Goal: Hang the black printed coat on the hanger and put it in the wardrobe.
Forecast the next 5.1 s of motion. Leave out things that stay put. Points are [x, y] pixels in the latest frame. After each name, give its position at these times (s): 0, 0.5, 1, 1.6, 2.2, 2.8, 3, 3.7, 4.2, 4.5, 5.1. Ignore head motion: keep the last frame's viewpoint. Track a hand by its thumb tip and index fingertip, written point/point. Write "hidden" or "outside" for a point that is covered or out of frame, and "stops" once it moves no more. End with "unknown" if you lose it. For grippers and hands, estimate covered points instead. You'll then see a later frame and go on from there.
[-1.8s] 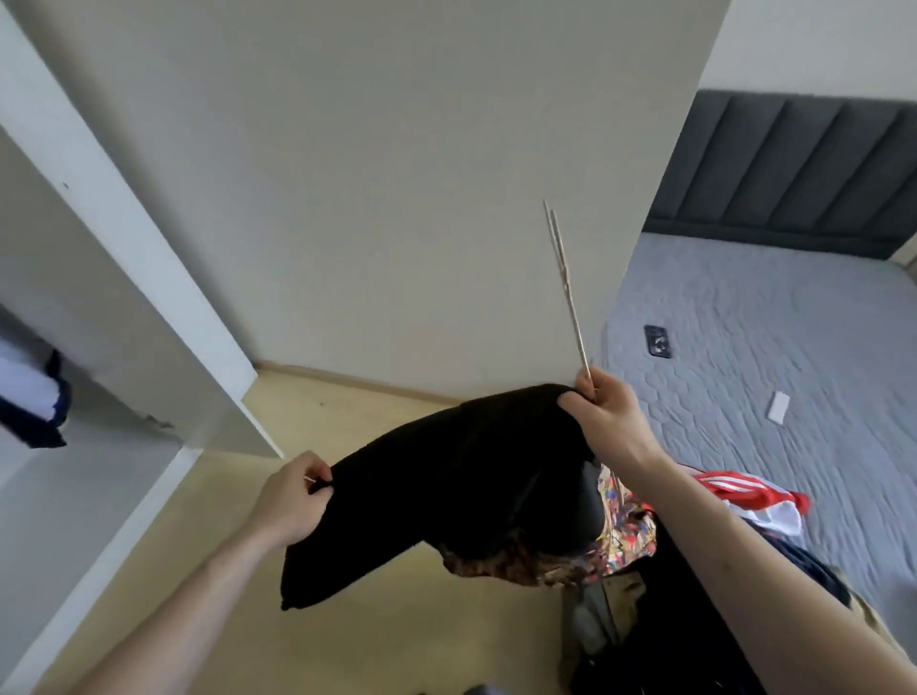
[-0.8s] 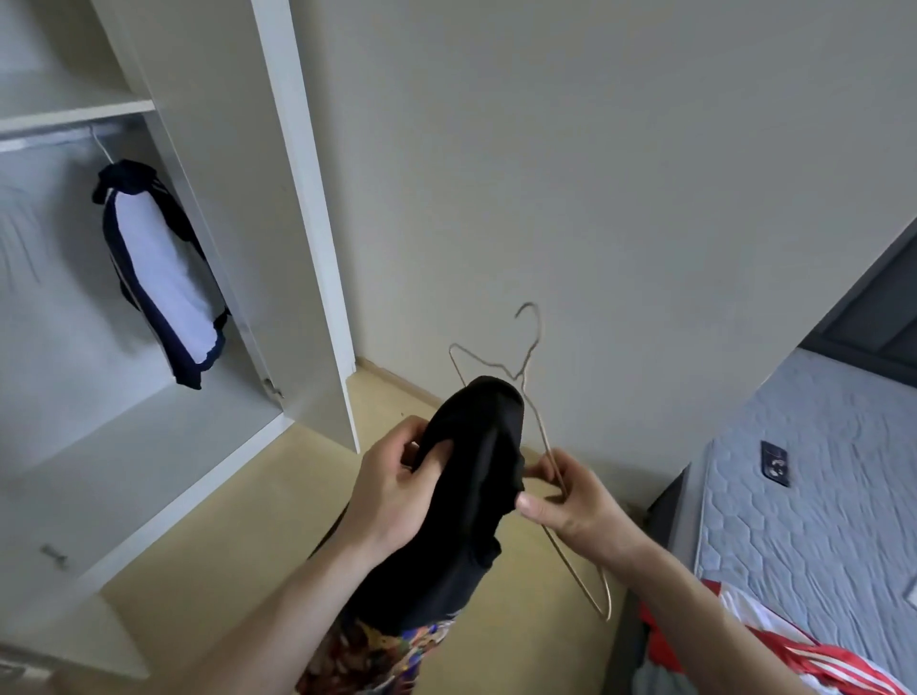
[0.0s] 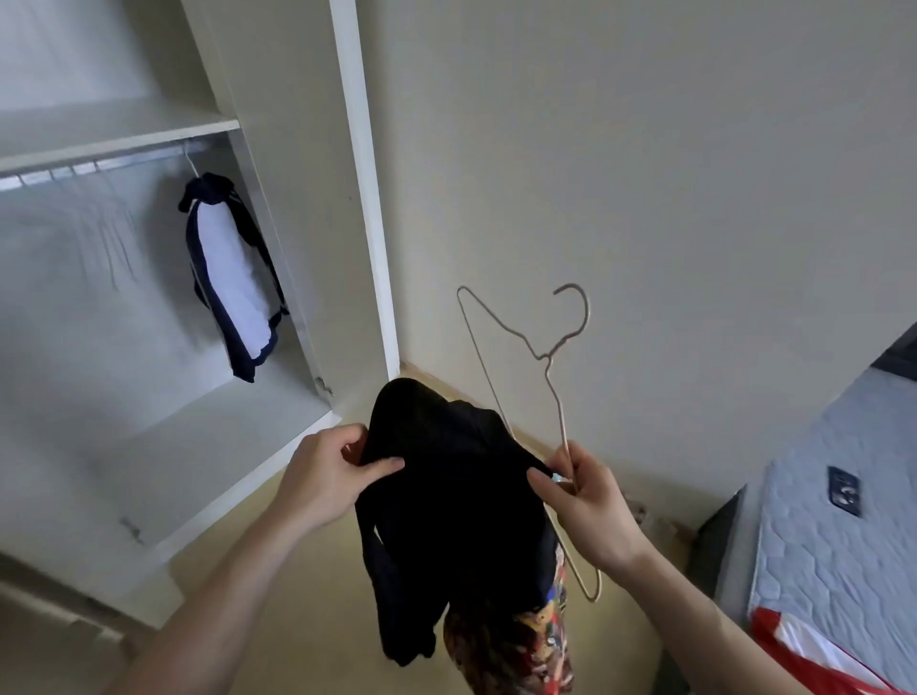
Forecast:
black coat with colorful print: [466, 530] [503, 597] [494, 615] [426, 575] [361, 548] [424, 524] [442, 527] [402, 506] [389, 481] [400, 467] [446, 515]
rose-gold wire hanger: [537, 394] [492, 409] [503, 437] [499, 441] [495, 471] [480, 441] [485, 447] [486, 399] [469, 356] [425, 355] [455, 376]
left hand: [402, 457]/[367, 466] [470, 528]/[498, 478] [447, 511]/[417, 541] [385, 464]/[401, 441] [360, 448]/[375, 414] [430, 428]/[452, 369] [411, 429]/[458, 377] [433, 358]/[412, 377] [409, 318]/[375, 348] [362, 338]/[353, 352] [411, 395]/[394, 422]
right hand: [528, 474]/[567, 484] [513, 494]/[547, 495] [516, 533]/[555, 530] [560, 471]/[565, 516] [576, 477]/[572, 515] [525, 465]/[539, 504] [537, 477]/[564, 523] [564, 484]/[560, 485] [491, 491]/[486, 477] [582, 471]/[583, 467] [521, 420]/[486, 403]

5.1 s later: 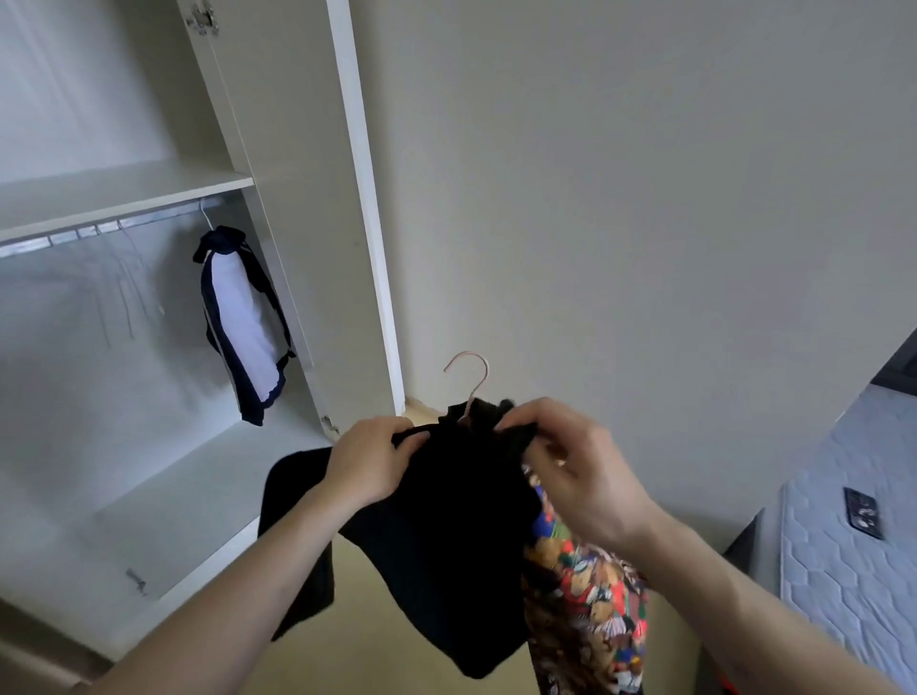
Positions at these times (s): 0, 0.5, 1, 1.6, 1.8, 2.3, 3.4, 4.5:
black coat with colorful print: [466, 545] [458, 514] [472, 487] [443, 420] [430, 393] [353, 348] [211, 326] [210, 298]
rose-gold wire hanger: [467, 408] [469, 398] [453, 377] [433, 336] [406, 318] [299, 293] [176, 257] [193, 228]
left hand: [425, 428]/[410, 455] [428, 408]/[428, 438] [410, 386]/[400, 419] [423, 340]/[425, 355] [429, 325]/[406, 332] [330, 293]/[318, 302] [142, 291]/[135, 275] [65, 183]/[55, 175]
right hand: [534, 448]/[501, 432] [533, 500]/[523, 496] [555, 422]/[546, 429] [486, 361]/[494, 377] [455, 339]/[460, 353] [354, 305]/[363, 319] [226, 292]/[236, 303] [212, 264]/[222, 259]

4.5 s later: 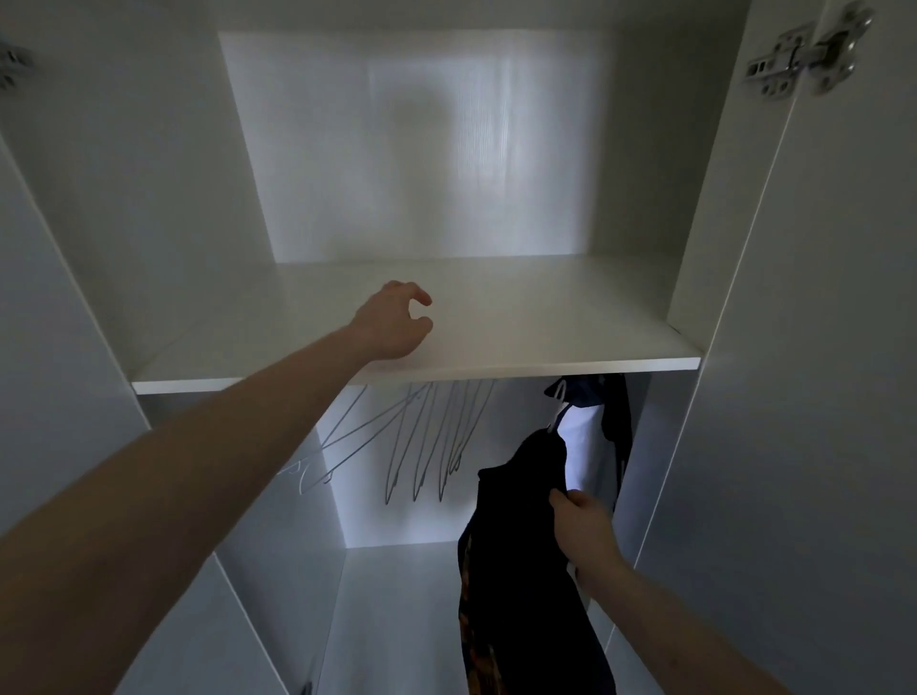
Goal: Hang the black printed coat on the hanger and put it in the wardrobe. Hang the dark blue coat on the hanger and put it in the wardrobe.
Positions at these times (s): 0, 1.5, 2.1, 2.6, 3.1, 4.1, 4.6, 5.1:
black coat with colorful print: [519, 573] [524, 509] [531, 508] [509, 491] stops
rose-gold wire hanger: [556, 427] hidden hidden hidden hidden hidden hidden [531, 412]
white wire hanger: hidden hidden hidden [461, 433] [462, 436] [494, 429] [497, 498] outside
left hand: [427, 321]/[426, 301] [437, 323]/[429, 314] [437, 324]/[428, 315] [436, 327]/[427, 315] [436, 327]/[427, 315] [436, 326]/[428, 318] [425, 335]/[442, 317] outside
right hand: [553, 502]/[574, 516] [560, 402]/[558, 418] [563, 429]/[569, 439] [518, 440]/[519, 431] [459, 434]/[465, 447] [498, 477]/[492, 485] [525, 603]/[510, 603] outside

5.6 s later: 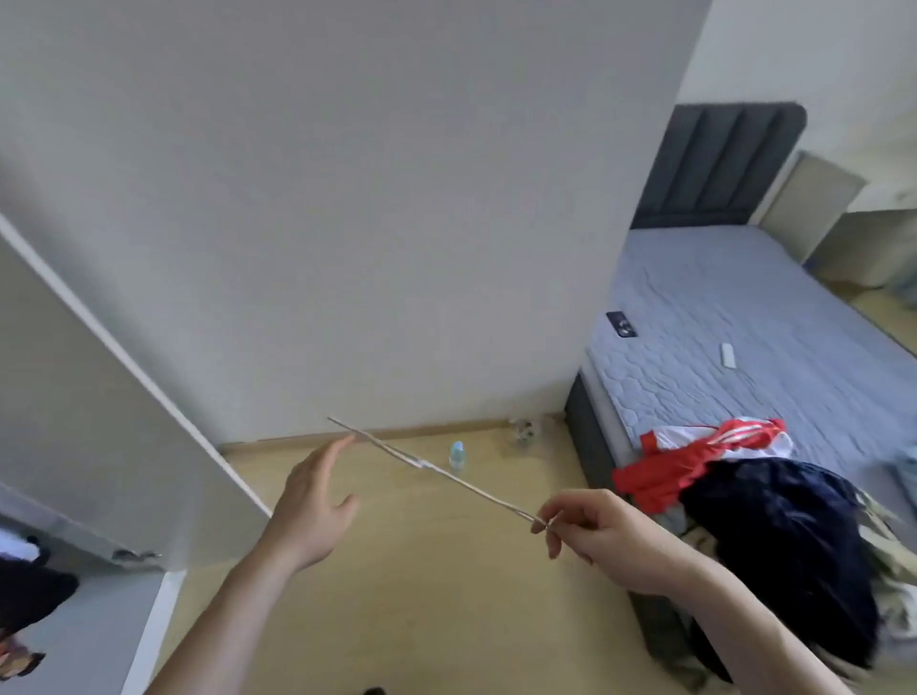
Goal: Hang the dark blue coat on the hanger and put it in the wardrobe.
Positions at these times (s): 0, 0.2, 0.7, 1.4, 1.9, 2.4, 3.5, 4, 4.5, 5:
white wire hanger: [444, 473] [580, 465] [780, 456] [914, 472] outside outside [887, 440] [764, 466] [771, 403] [741, 356]
dark blue velvet coat: [788, 545] [788, 545] [788, 545] [788, 545] [788, 545] [789, 549] [841, 550] [711, 590] [760, 608] [714, 608]
left hand: [354, 499]/[352, 441] [473, 466]/[455, 412] [674, 430]/[663, 391] [845, 436]/[832, 434] [832, 479]/[817, 474] [823, 508]/[794, 506] outside [842, 481]/[869, 442] [814, 656]/[797, 637] [731, 624]/[723, 622]
right hand: [557, 523]/[534, 532] [692, 541]/[670, 546] [903, 546]/[878, 548] outside outside outside outside [809, 530]/[850, 523] [783, 479]/[829, 468] [741, 432]/[794, 433]

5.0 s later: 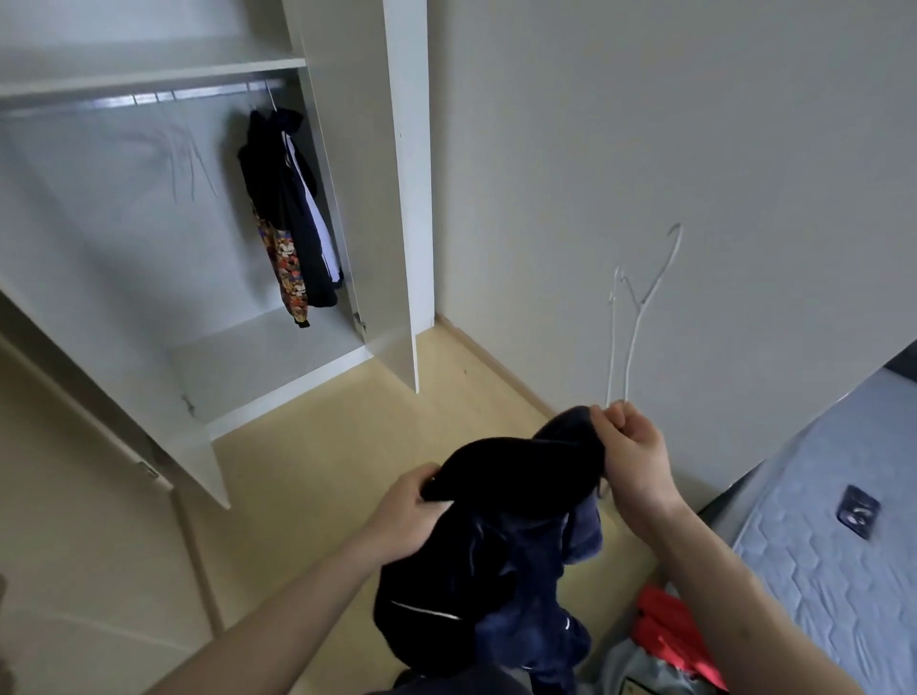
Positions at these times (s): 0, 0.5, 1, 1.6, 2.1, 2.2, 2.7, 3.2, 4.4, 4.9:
white wire hanger: [628, 344] [653, 357] [439, 381] [524, 327] [478, 292] [471, 299] [578, 330] [476, 375] [481, 326] [527, 335]
dark blue velvet coat: [494, 552] [415, 459] [376, 434] [399, 452] [422, 501] [432, 511] [458, 483] [398, 395] [452, 511] [431, 466]
left hand: [456, 499]/[453, 494] [430, 357]/[442, 353] [374, 292]/[385, 310] [340, 319]/[355, 320] [387, 494]/[414, 454] [402, 524]/[419, 482] [414, 377]/[428, 387] [420, 292]/[444, 284] [410, 587]/[425, 508] [411, 399]/[425, 381]
right hand: [590, 412]/[617, 435] [584, 402]/[606, 422] [384, 526]/[438, 477] [489, 398]/[487, 411] [481, 382]/[479, 380] [476, 387]/[473, 384] [544, 415]/[562, 412] [396, 445]/[444, 420] [454, 369]/[471, 381] [498, 366]/[512, 382]

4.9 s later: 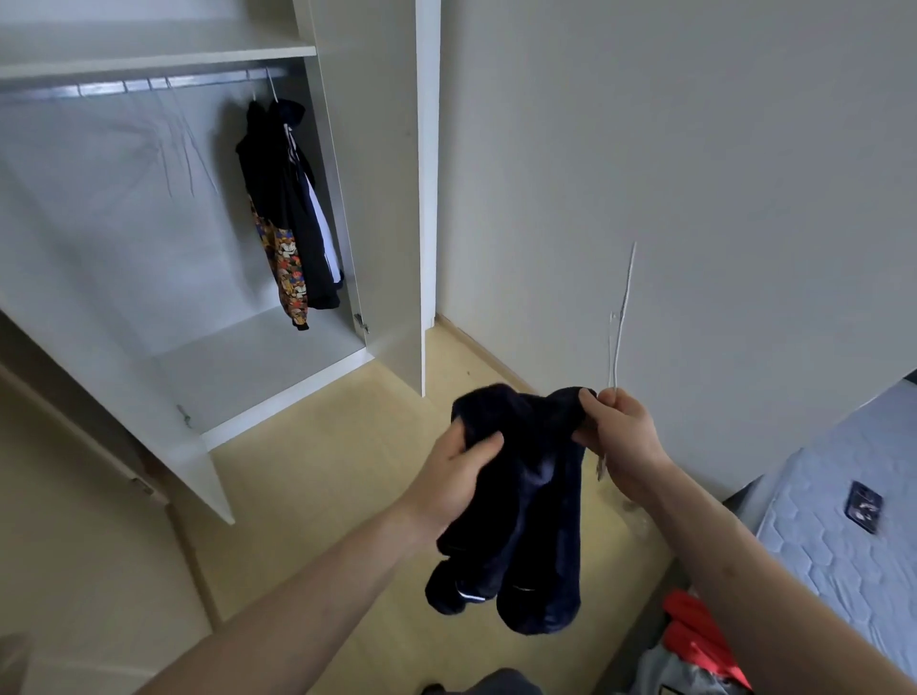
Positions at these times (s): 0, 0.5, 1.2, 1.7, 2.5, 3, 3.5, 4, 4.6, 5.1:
white wire hanger: [615, 358] [555, 363] [538, 336] [563, 365] [470, 434] [476, 422] [524, 433] [536, 360] [446, 359] [468, 340]
dark blue velvet coat: [519, 502] [471, 525] [481, 545] [444, 518] [339, 493] [413, 510] [448, 501] [413, 466] [434, 483] [459, 476]
left hand: [499, 431]/[512, 410] [508, 425]/[539, 377] [386, 496]/[393, 500] [392, 382]/[404, 399] [367, 353]/[368, 370] [453, 367]/[458, 381] [471, 370]/[462, 378] [482, 309]/[467, 325] [391, 329]/[384, 332] [431, 357]/[423, 373]
right hand: [580, 391]/[601, 409] [517, 456]/[550, 450] [549, 448]/[577, 432] [588, 426]/[592, 461] [548, 452]/[530, 487] [536, 455]/[535, 491] [600, 441]/[569, 469] [479, 485]/[489, 492] [633, 450]/[612, 432] [470, 480]/[469, 455]

